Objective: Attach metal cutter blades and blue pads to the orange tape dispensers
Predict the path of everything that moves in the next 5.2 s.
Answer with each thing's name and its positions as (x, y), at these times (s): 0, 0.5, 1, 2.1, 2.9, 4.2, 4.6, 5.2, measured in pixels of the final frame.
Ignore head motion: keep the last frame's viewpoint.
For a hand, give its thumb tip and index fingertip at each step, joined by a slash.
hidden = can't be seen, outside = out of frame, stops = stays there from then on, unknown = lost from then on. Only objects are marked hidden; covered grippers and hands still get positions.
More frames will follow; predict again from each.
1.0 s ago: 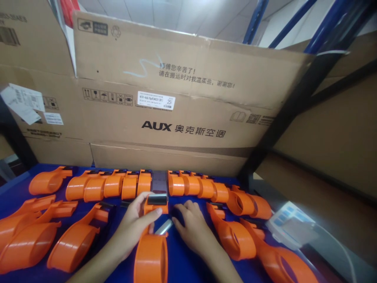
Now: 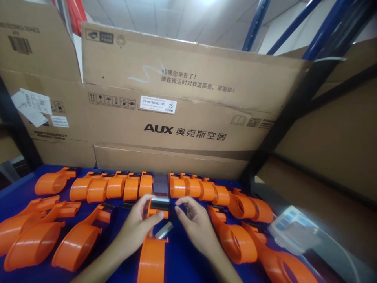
orange tape dispenser: (153, 248) (153, 248) (153, 248) (155, 249) (160, 260) (131, 217) (137, 222) (147, 241)
blue pad: (179, 209) (176, 205) (179, 205) (175, 218) (176, 222) (123, 177) (131, 180) (147, 195)
left hand: (165, 211)/(160, 201) (165, 210)/(161, 200) (165, 209)/(161, 201) (164, 208)/(162, 200) (173, 226)/(170, 198) (126, 174)/(144, 181) (133, 180)/(149, 185) (147, 191)/(156, 190)
right hand: (175, 205)/(176, 205) (177, 203)/(176, 196) (179, 201)/(181, 202) (171, 215)/(172, 223) (179, 208)/(173, 198) (135, 254)/(129, 253) (150, 234)/(144, 233) (176, 202)/(170, 195)

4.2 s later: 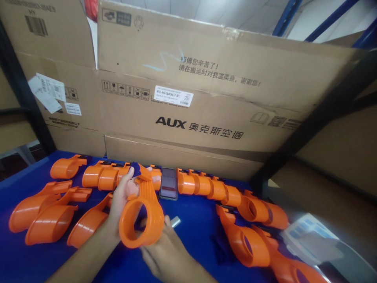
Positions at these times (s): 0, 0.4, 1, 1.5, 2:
orange tape dispenser: (143, 209) (148, 215) (158, 234) (164, 241) (165, 235)
blue pad: (135, 169) (143, 173) (158, 189) (170, 201) (163, 193)
blue pad: hidden hidden (174, 187) (179, 195) (192, 195)
left hand: (138, 166)/(156, 174) (146, 173)/(160, 179) (159, 185)/(166, 185) (172, 200)/(175, 190) (164, 191)/(168, 188)
right hand: (144, 244)/(138, 242) (159, 226)/(153, 225) (187, 198)/(180, 191) (186, 197)/(179, 188) (196, 194)/(190, 190)

